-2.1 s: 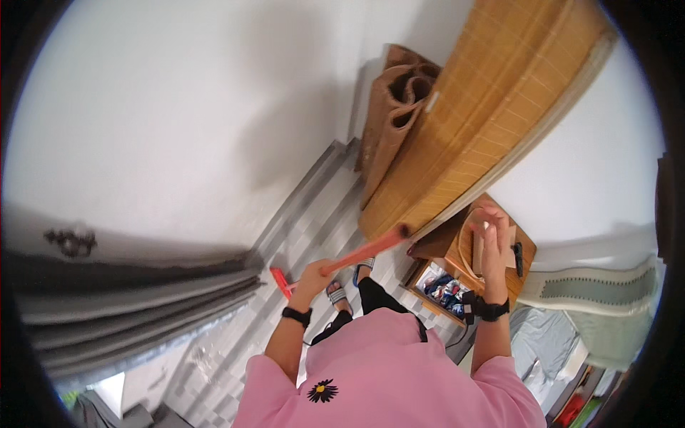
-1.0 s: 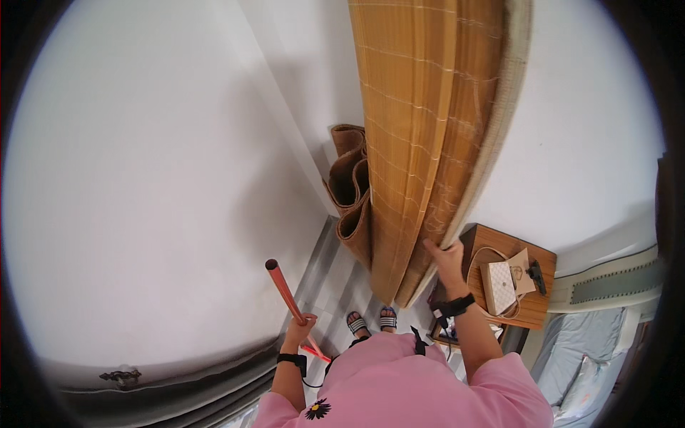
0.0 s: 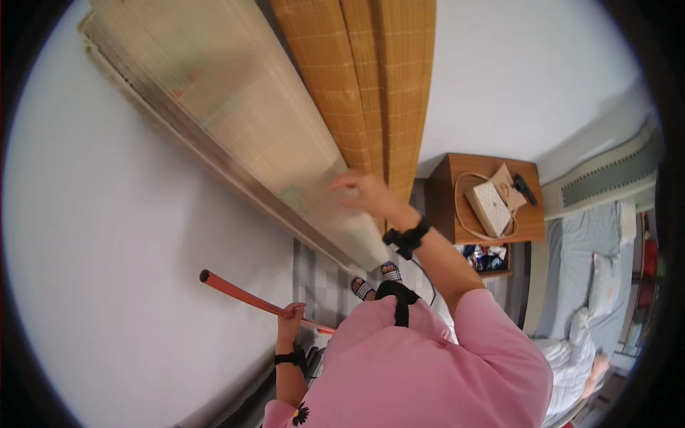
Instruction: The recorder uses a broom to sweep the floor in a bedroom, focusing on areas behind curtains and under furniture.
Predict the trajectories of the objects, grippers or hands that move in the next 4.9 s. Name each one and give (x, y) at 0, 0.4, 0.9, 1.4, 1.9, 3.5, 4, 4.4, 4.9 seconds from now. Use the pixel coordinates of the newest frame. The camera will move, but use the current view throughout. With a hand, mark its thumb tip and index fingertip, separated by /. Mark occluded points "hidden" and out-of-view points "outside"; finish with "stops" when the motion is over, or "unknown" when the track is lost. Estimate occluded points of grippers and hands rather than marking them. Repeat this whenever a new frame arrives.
red broom: (273, 309) (271, 307) (277, 310) (289, 318) (298, 304) (331, 305) (322, 309) (313, 317) (343, 285)
tall golden rolled bamboo mat: (377, 96) (380, 104) (270, 86) (247, 105) (259, 96) (233, 129) stops
short brown folded mat: (314, 159) (314, 159) (314, 159) (314, 159) (314, 159) (327, 141) (332, 142) (390, 142) (390, 142)
left hand: (301, 310)/(303, 307) (302, 308)/(304, 306) (309, 310)/(311, 308) (318, 312)/(319, 309) (329, 304)/(329, 302) (354, 288)/(353, 285) (355, 299)/(356, 295) (347, 310)/(346, 306) (367, 294)/(366, 292)
right hand: (338, 209)/(334, 188) (404, 140)/(424, 113) (330, 201)/(346, 157) (317, 194)/(312, 159) (344, 182)/(346, 161) (336, 190)/(334, 168) (343, 195)/(343, 165) (385, 169)/(382, 150) (463, 231)/(461, 228)

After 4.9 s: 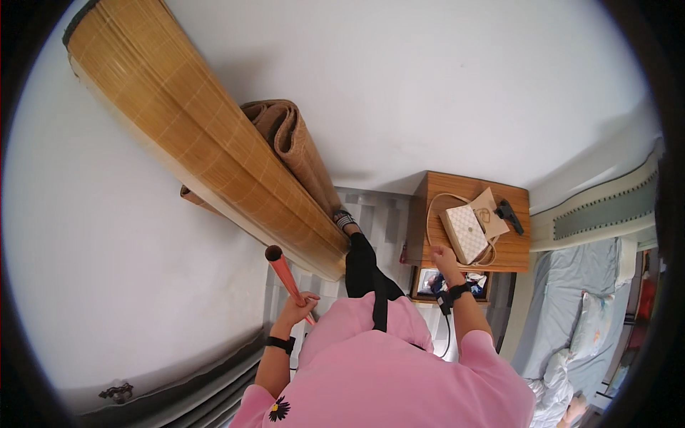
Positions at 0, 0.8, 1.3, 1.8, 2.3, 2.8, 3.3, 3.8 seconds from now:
red broom: (293, 290) (400, 305) (518, 337) (524, 317) (450, 312) (437, 315) (450, 292) (451, 247)
short brown folded mat: (298, 152) (298, 152) (298, 152) (298, 152) (344, 154) (317, 161) (314, 173) (313, 182)
left hand: (315, 303)/(316, 301) (385, 311)/(387, 309) (486, 330)/(494, 324) (441, 276)/(447, 254) (354, 138)/(340, 109) (331, 177)/(328, 168) (312, 186)/(310, 181) (302, 204)/(303, 201)
right hand: (431, 253)/(430, 250) (487, 316)/(461, 267) unknown

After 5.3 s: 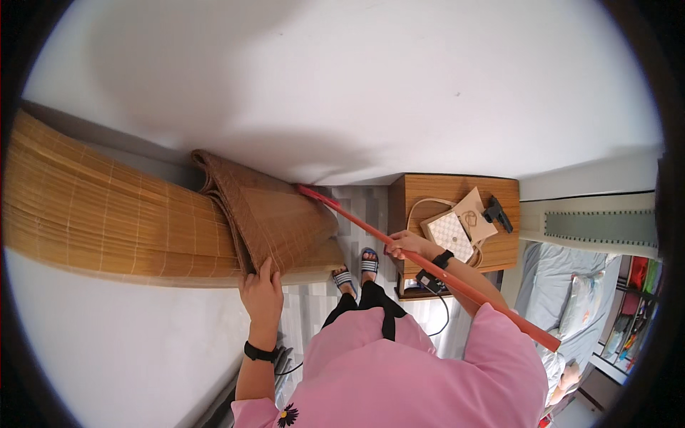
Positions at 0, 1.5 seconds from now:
red broom: (417, 260) (408, 317)
short brown folded mat: (270, 216) (233, 265)
left hand: (273, 277)/(267, 263) (292, 265)/(288, 245)
right hand: (388, 249)/(384, 247) (393, 305)/(393, 306)

